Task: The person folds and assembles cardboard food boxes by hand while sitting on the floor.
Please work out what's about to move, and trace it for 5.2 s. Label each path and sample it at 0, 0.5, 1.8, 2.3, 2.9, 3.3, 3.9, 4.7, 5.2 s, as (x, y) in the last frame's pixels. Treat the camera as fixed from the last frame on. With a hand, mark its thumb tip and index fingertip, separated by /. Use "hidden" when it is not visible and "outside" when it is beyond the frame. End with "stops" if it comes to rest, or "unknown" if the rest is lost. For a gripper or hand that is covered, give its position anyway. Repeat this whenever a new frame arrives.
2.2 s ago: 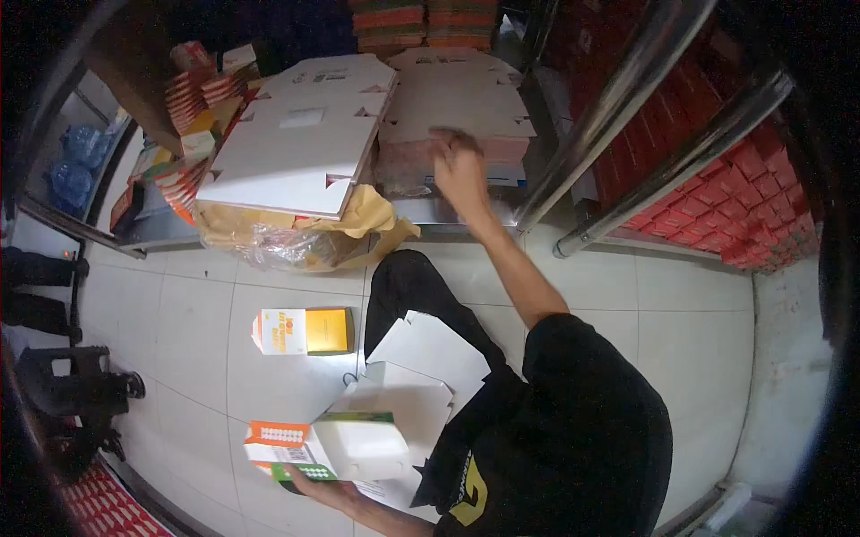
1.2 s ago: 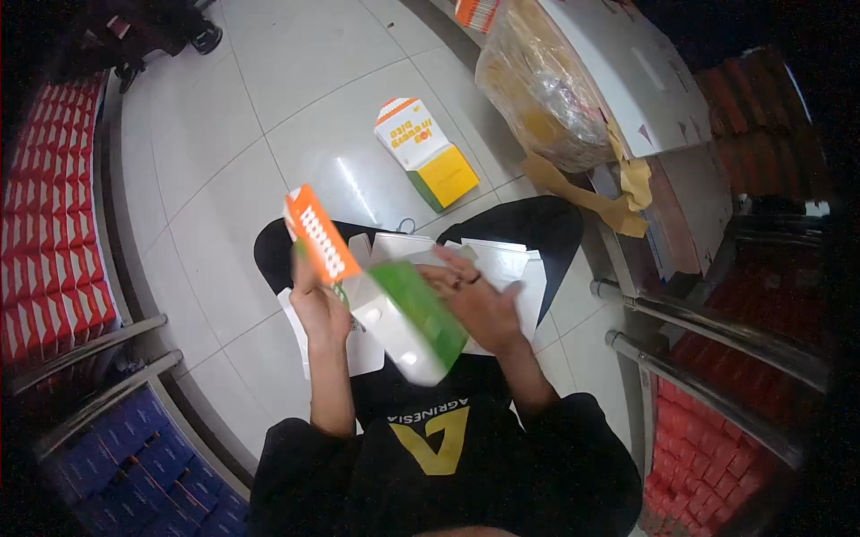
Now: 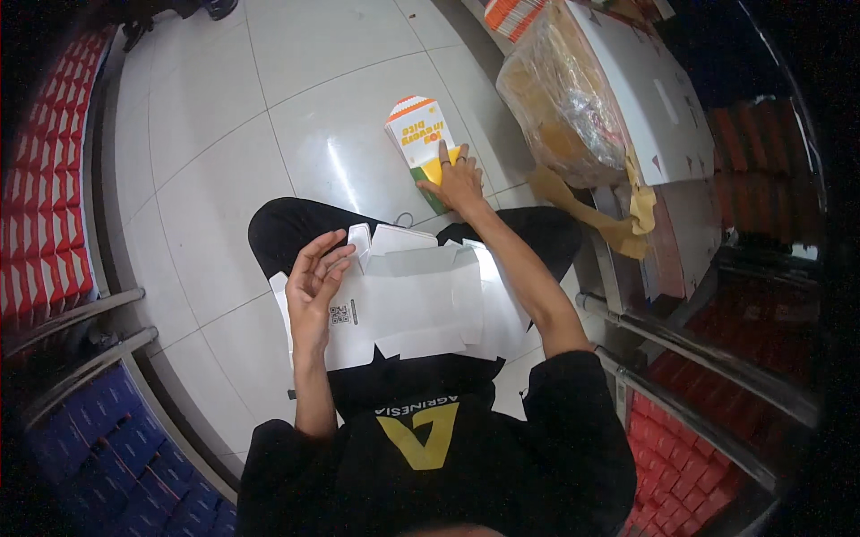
yellow, green and orange cardboard food box: (430, 154) (474, 162) stops
yellow, green and orange cardboard food box: (403, 303) (405, 307) (371, 205) (371, 210) (454, 184) (434, 188) (438, 172) (406, 168) (415, 175)
left hand: (346, 269)/(334, 234) (319, 280)/(319, 260) (377, 266)/(369, 234) (373, 257)/(370, 231) (404, 265)/(422, 246) (420, 276)/(404, 252) (419, 268)/(411, 249) (424, 263)/(423, 241) (428, 263)/(427, 243)
right hand: (420, 184)/(447, 140) (434, 225)/(441, 196) (412, 309)/(403, 292) (427, 308)/(420, 287) (420, 278)/(442, 242) (460, 253)/(468, 236) (439, 263)/(447, 252) stops

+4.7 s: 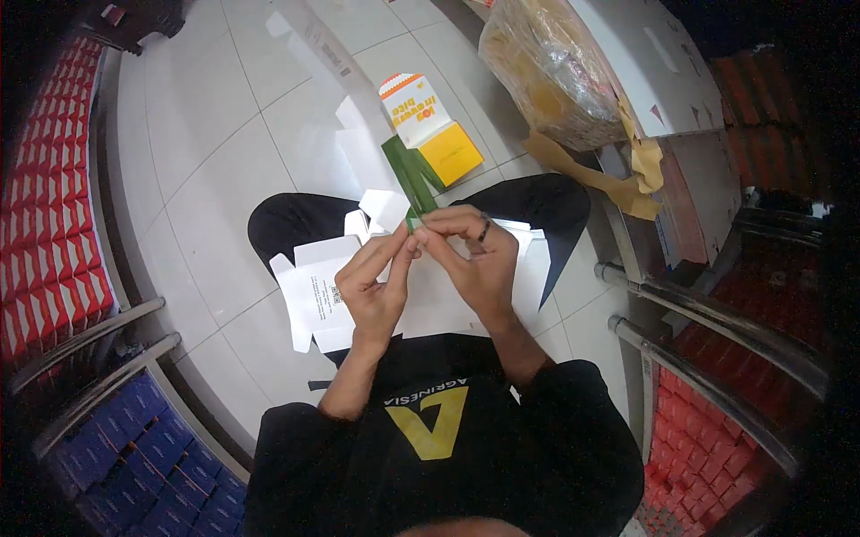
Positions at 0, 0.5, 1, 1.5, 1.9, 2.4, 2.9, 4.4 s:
yellow, green and orange cardboard food box: (380, 148) (391, 154) (364, 157) (380, 164) (360, 166) (354, 194) (350, 185) (358, 152)
left hand: (412, 244)/(407, 220) (417, 242)/(412, 222) (437, 259)/(426, 207) (390, 218)/(379, 196) (357, 206)/(348, 183) (394, 222)/(380, 202) (392, 220)/(384, 208) (391, 220)/(381, 195)
right hand: (424, 238)/(432, 231) (427, 240)/(431, 225) (442, 215)/(450, 198) (449, 212)/(464, 172) (419, 224)/(420, 206) (425, 212)/(426, 199) (426, 207)/(423, 194) (403, 214)/(394, 197)

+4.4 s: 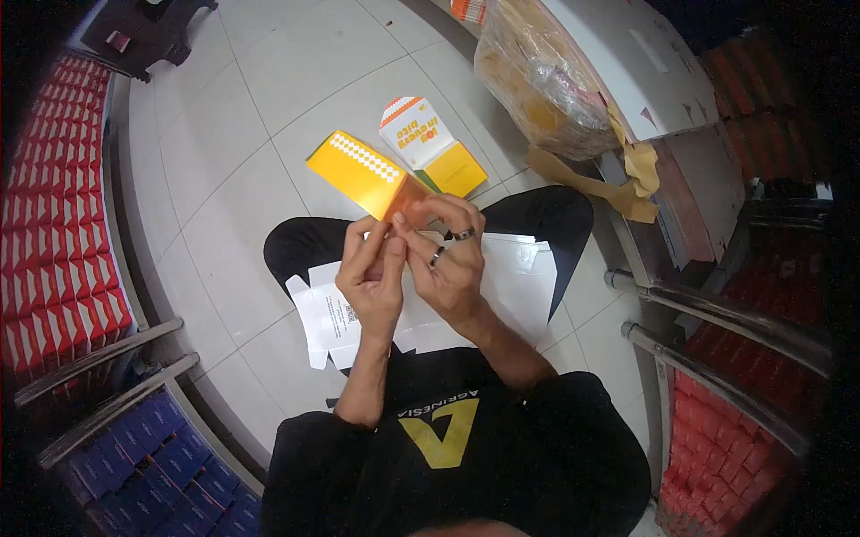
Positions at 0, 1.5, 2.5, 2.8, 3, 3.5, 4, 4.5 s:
yellow, green and orange cardboard food box: (365, 177) (329, 199) (340, 139) (339, 139) (340, 149) (349, 138) (345, 152) (341, 155)
left hand: (399, 239)/(389, 217) (375, 217)/(360, 195) (379, 175)/(376, 170) (371, 177)/(369, 172) (373, 174)/(370, 168) (380, 179)/(376, 167) (387, 186)/(381, 172) (395, 185)/(383, 167)
right hand: (410, 233)/(400, 218) (380, 222)/(389, 201) (411, 166)/(407, 156) (408, 178)/(406, 165) (412, 179)/(408, 164) (411, 173)/(415, 162) (410, 179)/(408, 162) (423, 204)/(397, 184)

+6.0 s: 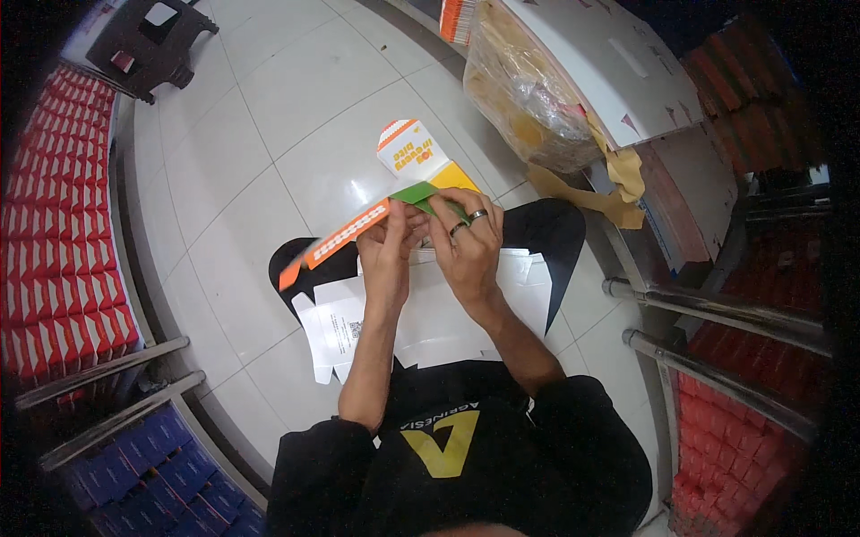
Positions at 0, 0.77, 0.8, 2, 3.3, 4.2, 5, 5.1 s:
yellow, green and orange cardboard food box: (380, 217) (369, 226) (369, 226) (349, 252) (367, 210) (378, 208) (373, 199) (368, 193)
left hand: (397, 203)/(411, 197) (401, 222)/(393, 211) (405, 224)/(397, 213) (389, 238)/(384, 227) (412, 240)/(393, 218) (380, 228)/(373, 221) (398, 227)/(390, 208) (396, 224)/(389, 205)
right hand: (434, 221)/(436, 196) (444, 225)/(446, 211) (443, 222)/(444, 210) (428, 227)/(423, 210) (401, 255)/(384, 238) (411, 230)/(413, 216) (410, 231)/(411, 218) (405, 236)/(406, 219)

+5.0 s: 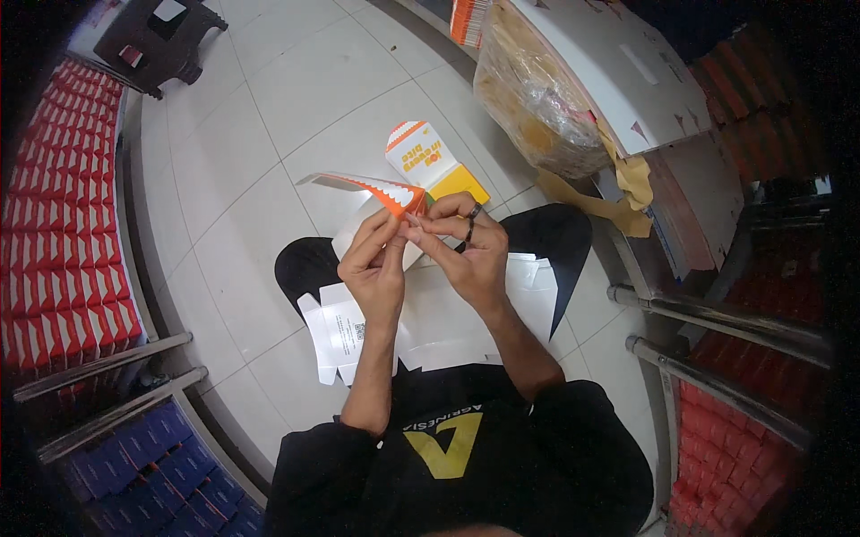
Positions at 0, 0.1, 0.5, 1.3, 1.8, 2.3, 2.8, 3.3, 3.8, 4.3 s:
yellow, green and orange cardboard food box: (380, 201) (375, 196) (379, 197) (406, 181) (389, 198) (408, 170) (402, 144) (341, 251) (326, 227) (327, 233)
left hand: (404, 230)/(397, 211) (402, 227)/(396, 208) (408, 230)/(402, 208) (419, 227)/(403, 208) (442, 267)/(451, 245) (408, 216)/(413, 190) (429, 244)/(430, 220) (409, 232)/(406, 223) (398, 228)/(400, 218) (408, 238)/(400, 222)
right hand: (416, 235)/(417, 221) (412, 239)/(413, 222) (415, 236)/(419, 221) (442, 240)/(429, 226) (479, 192)/(480, 178) (443, 242)/(431, 228) (447, 218)/(456, 207) (438, 224)/(437, 209) (430, 231)/(430, 205) (431, 229)/(429, 217)

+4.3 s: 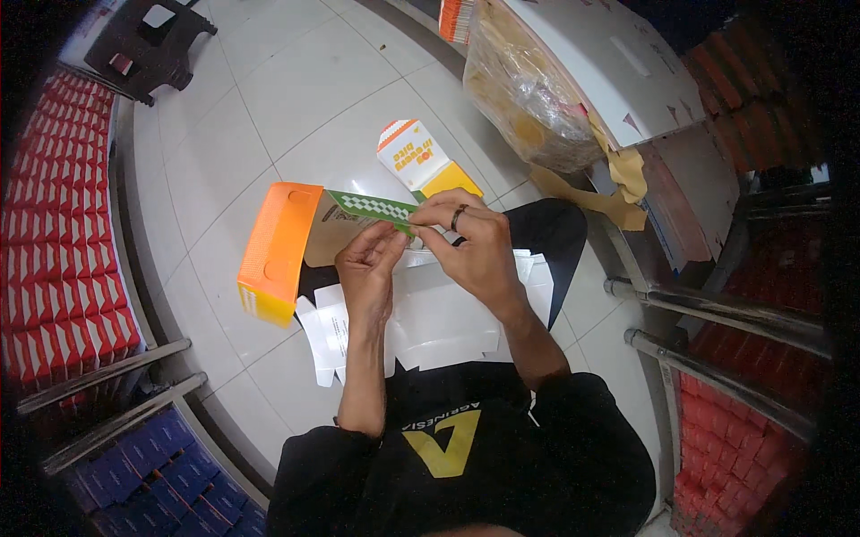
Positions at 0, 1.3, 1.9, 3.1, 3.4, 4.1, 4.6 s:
yellow, green and orange cardboard food box: (320, 235) (319, 230) (324, 226) (325, 213) (328, 225) (418, 286) (407, 298)
left hand: (401, 237)/(394, 222) (401, 236)/(392, 218) (398, 235)/(400, 217) (396, 235)/(396, 217) (396, 231)/(380, 210) (332, 259)/(317, 218) (395, 251)/(401, 251)
right hand: (424, 228)/(422, 215) (417, 229)/(419, 217) (414, 235)/(413, 218) (411, 234)/(413, 223) (409, 246)/(417, 207) (449, 211)/(449, 189) (474, 202)/(447, 192)

